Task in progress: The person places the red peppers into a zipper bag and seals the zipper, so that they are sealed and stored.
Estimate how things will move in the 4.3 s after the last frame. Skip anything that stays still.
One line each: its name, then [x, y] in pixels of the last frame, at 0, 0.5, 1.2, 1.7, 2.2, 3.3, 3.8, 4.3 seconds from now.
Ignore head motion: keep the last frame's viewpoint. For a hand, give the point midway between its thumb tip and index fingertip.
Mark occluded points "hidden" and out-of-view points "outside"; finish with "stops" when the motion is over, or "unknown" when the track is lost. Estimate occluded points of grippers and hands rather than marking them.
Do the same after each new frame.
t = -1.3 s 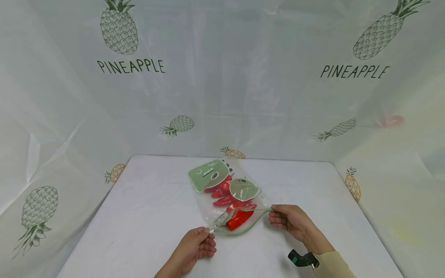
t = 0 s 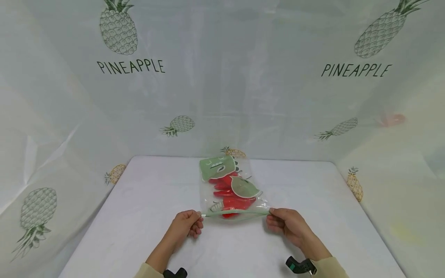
left hand: [203, 221] [205, 231] [208, 232] [210, 233] [210, 234] [208, 235] [207, 233] [204, 231]
right hand: [271, 215] [270, 212] [248, 218] [216, 231] [209, 232] [213, 232] [216, 231] [220, 228]

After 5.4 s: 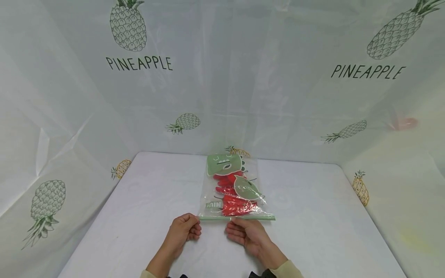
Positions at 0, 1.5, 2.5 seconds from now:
right hand: [232, 224] [243, 221] unknown

